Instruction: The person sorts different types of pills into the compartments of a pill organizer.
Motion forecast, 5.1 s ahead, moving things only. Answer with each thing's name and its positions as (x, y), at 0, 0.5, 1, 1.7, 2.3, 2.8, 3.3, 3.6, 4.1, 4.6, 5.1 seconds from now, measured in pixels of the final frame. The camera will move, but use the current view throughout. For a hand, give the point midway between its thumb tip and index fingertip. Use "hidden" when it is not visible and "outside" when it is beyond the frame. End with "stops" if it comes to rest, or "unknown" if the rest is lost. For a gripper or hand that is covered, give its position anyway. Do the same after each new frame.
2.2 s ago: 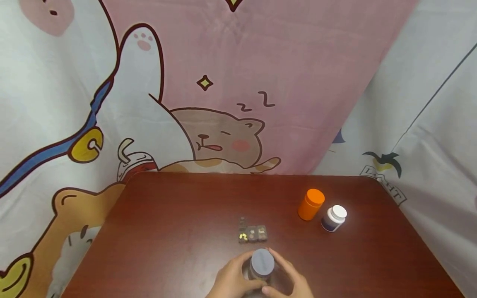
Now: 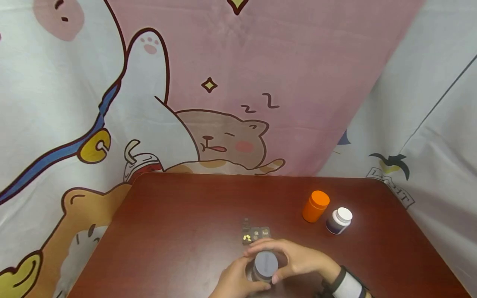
gray bottle cap: (266, 263) (267, 264) (267, 262) (266, 262) (265, 263) (266, 263) (265, 263) (266, 263) (268, 261) (291, 206) (292, 194)
gray pill bottle: (263, 272) (263, 273) (264, 271) (263, 271) (263, 272) (264, 272) (263, 272) (264, 273) (264, 270) (289, 215) (288, 204)
left hand: (266, 272) (265, 271) (266, 272) (267, 270) (266, 273) (265, 273) (264, 271) (266, 273) (266, 271) (254, 268) (252, 266)
right hand: (259, 270) (258, 270) (258, 263) (261, 267) (259, 265) (259, 264) (261, 268) (261, 267) (264, 264) (287, 207) (289, 196)

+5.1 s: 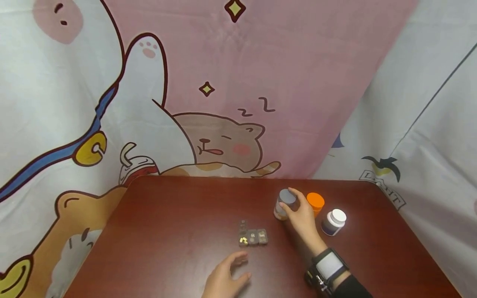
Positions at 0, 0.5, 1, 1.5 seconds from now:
left hand: (249, 268) (239, 252) (240, 237) (242, 237)
right hand: (285, 198) (284, 208) (244, 222) (241, 248)

